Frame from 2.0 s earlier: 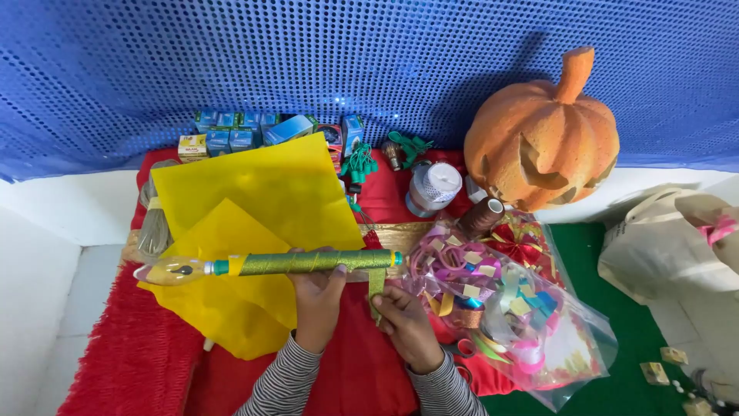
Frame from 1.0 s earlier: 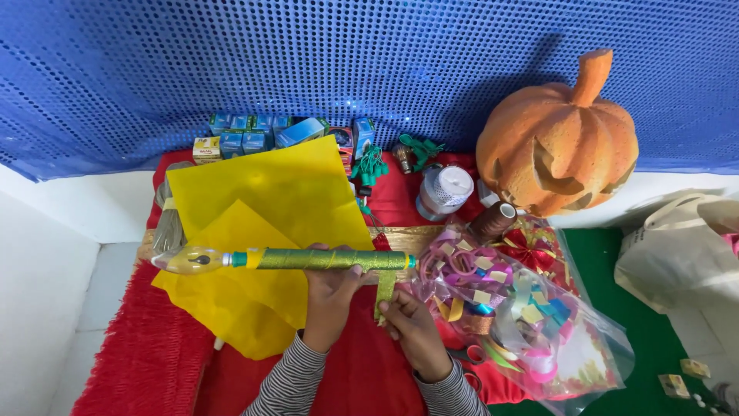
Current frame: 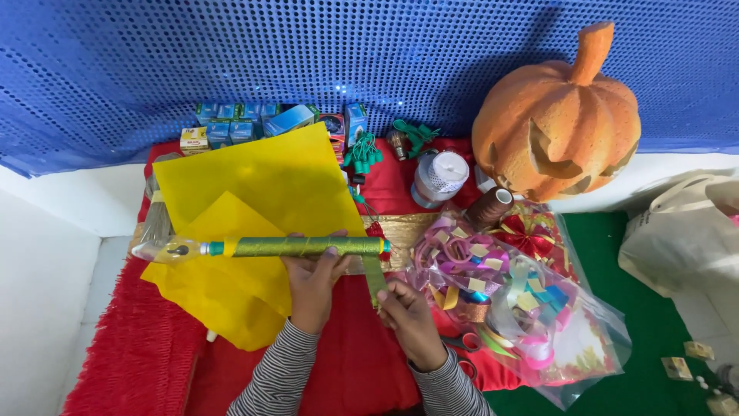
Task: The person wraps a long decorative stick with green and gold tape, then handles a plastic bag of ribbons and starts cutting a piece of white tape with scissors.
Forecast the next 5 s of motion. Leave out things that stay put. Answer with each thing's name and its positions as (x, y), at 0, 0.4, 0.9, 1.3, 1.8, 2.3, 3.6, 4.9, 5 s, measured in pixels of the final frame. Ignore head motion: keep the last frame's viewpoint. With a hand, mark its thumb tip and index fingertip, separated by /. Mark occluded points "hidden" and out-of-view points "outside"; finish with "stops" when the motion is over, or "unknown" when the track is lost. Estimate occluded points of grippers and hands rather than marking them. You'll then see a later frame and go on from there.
green ribbon-wrapped stick with flame bulb: (266, 246) (272, 244) (288, 240) (291, 242) (290, 240) (288, 231) (304, 252) (307, 237) (308, 235)
left hand: (333, 249)/(309, 242) (340, 253)/(318, 241) (360, 265)/(339, 247) (364, 273)/(347, 250) (362, 272)/(345, 250) (359, 273)/(341, 246) (368, 304)/(355, 275) (371, 289)/(357, 256) (370, 287)/(356, 253)
right hand: (380, 292)/(390, 305) (390, 289)/(390, 304) (410, 281)/(413, 296) (415, 275)/(417, 290) (405, 276)/(393, 270) (403, 280)/(388, 272) (401, 296)/(390, 282) (398, 279)/(384, 279) (405, 272)/(386, 283)

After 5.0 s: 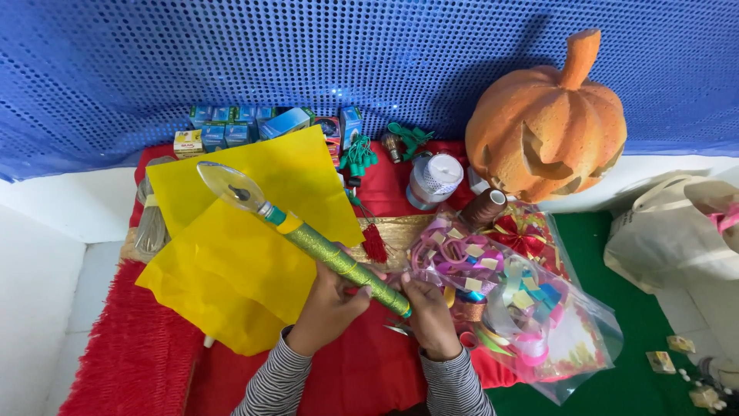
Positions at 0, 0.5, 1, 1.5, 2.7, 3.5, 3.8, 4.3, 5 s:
green ribbon-wrapped stick with flame bulb: (306, 238) (322, 231) (325, 231) (325, 232) (320, 237) (323, 237) (326, 236) (329, 239) (280, 238)
left hand: (369, 288)/(355, 255) (371, 273)/(346, 250) (374, 277)/(349, 258) (374, 276)/(348, 260) (370, 275)/(345, 259) (370, 275)/(348, 257) (370, 273)/(350, 255) (368, 270)/(350, 251) (342, 255)/(317, 248)
right hand: (403, 273)/(384, 285) (392, 278)/(386, 285) (385, 279)/(375, 307) (387, 279)/(385, 319) (383, 281)/(369, 310) (388, 287)/(372, 329) (389, 286)/(374, 330) (388, 280)/(370, 312) (359, 303)/(368, 291)

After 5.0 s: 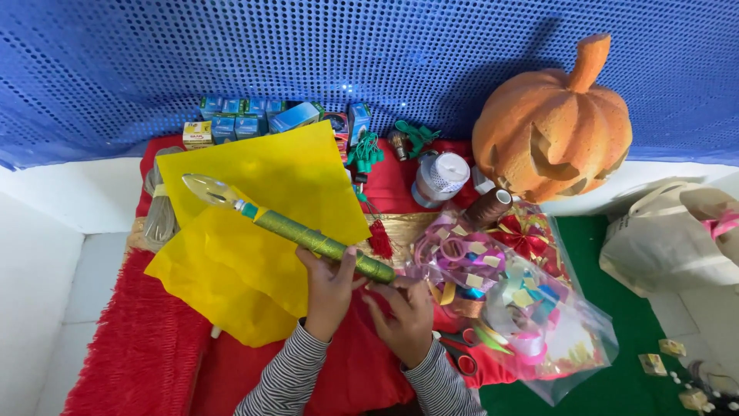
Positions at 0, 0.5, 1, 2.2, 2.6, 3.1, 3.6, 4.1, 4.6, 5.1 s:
green ribbon-wrapped stick with flame bulb: (291, 230) (291, 230) (284, 235) (297, 223) (303, 224) (309, 227) (290, 230) (287, 233) (283, 245) (260, 249)
left hand: (352, 248)/(327, 241) (353, 250)/(328, 238) (349, 249)/(323, 240) (363, 254)/(339, 247) (367, 255)/(332, 233) (363, 256)/(339, 236) (351, 247)/(326, 235) (349, 247)/(318, 230) (346, 250)/(315, 235) (331, 246)/(298, 234)
right hand: (367, 296)/(376, 285) (370, 293)/(376, 284) (374, 292)/(375, 290) (386, 282)/(386, 281) (391, 286)/(399, 272) (404, 273)/(402, 268) (370, 288)/(375, 284) (379, 286)/(383, 285) (379, 287)/(378, 289) (378, 291)/(371, 296)

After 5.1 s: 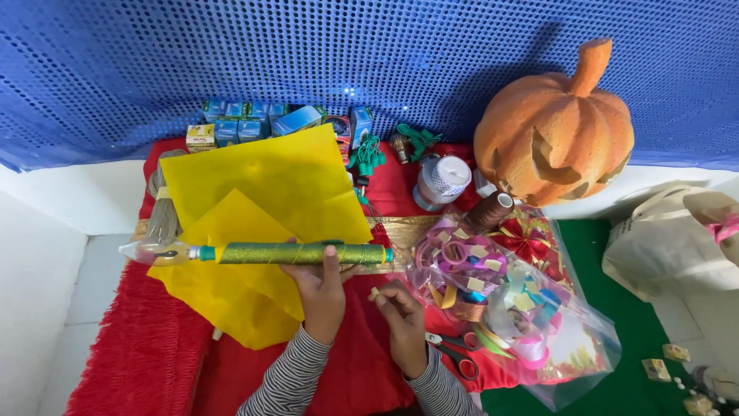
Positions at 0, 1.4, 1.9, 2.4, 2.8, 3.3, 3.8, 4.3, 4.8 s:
green ribbon-wrapped stick with flame bulb: (261, 253) (281, 250) (279, 245) (280, 249) (268, 248) (269, 249) (249, 248) (237, 251) (263, 250)
left hand: (332, 250)/(298, 238) (344, 254)/(313, 239) (352, 255)/(316, 238) (352, 256)/(319, 242) (339, 250)/(306, 240) (337, 250)/(306, 240) (315, 243)/(287, 240) (301, 240)/(270, 237) (326, 248)/(296, 239)
right hand: (379, 295)/(371, 300) (387, 277)/(389, 281) (381, 281)/(387, 282) (385, 282)/(398, 273) (413, 274)/(413, 259) (371, 300)/(370, 284) (377, 290)/(368, 282) (363, 302)/(360, 289) (368, 297)/(371, 272)

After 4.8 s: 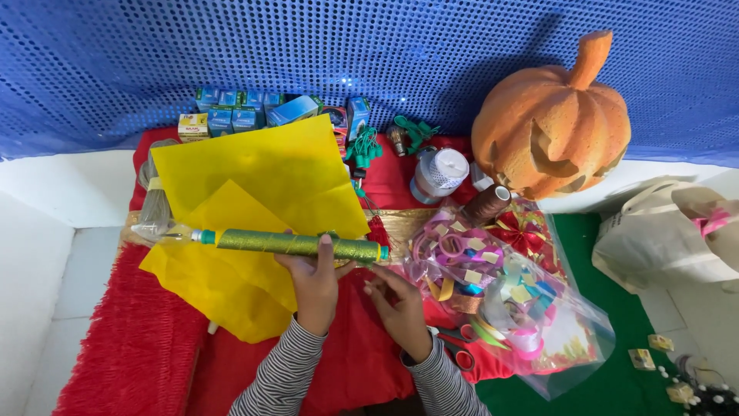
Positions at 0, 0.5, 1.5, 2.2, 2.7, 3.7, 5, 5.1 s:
green ribbon-wrapped stick with flame bulb: (261, 242) (267, 241) (275, 244) (275, 243) (271, 244) (300, 213) (294, 216) (293, 216)
left hand: (325, 240)/(294, 231) (335, 243)/(304, 232) (341, 244)/(308, 235) (343, 244)/(309, 234) (339, 243)/(308, 235) (353, 250)/(318, 234) (355, 251)/(321, 234) (355, 251)/(325, 237)
right hand: (367, 289)/(369, 264) (370, 287)/(368, 268) (375, 286)/(376, 266) (379, 285)/(385, 271) (384, 284)/(383, 280) (365, 293)/(360, 290) (361, 286)/(371, 270) (364, 284)/(372, 269)

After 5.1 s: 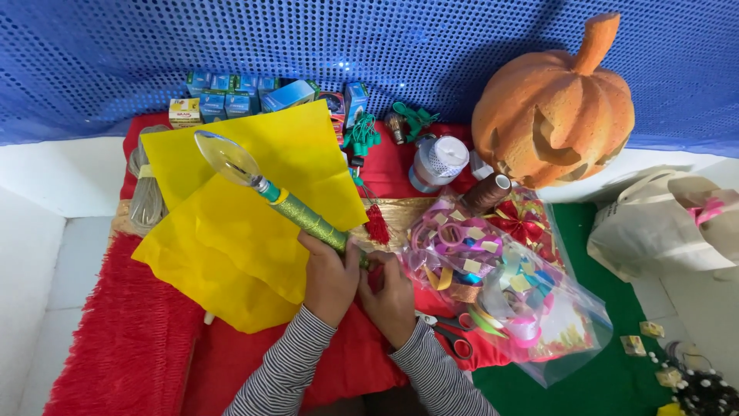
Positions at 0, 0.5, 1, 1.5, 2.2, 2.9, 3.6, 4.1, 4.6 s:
green ribbon-wrapped stick with flame bulb: (289, 205) (296, 198) (286, 198) (292, 197) (333, 208) (325, 206) (319, 208) (319, 218) (312, 216)
left hand: (352, 240)/(322, 226) (361, 237)/(321, 212) (345, 234)/(306, 213) (351, 235)/(321, 208) (380, 264)/(356, 223) (381, 254)/(361, 226) (382, 259)/(359, 242) (372, 259)/(362, 228) (378, 266)/(379, 237)
right hand: (361, 273)/(370, 258) (366, 272)/(372, 255) (358, 280)/(369, 251) (376, 267)/(373, 252) (392, 262)/(391, 255) (392, 263)/(393, 259) (387, 266)/(385, 260) (374, 276)/(395, 249) (381, 275)/(394, 258)

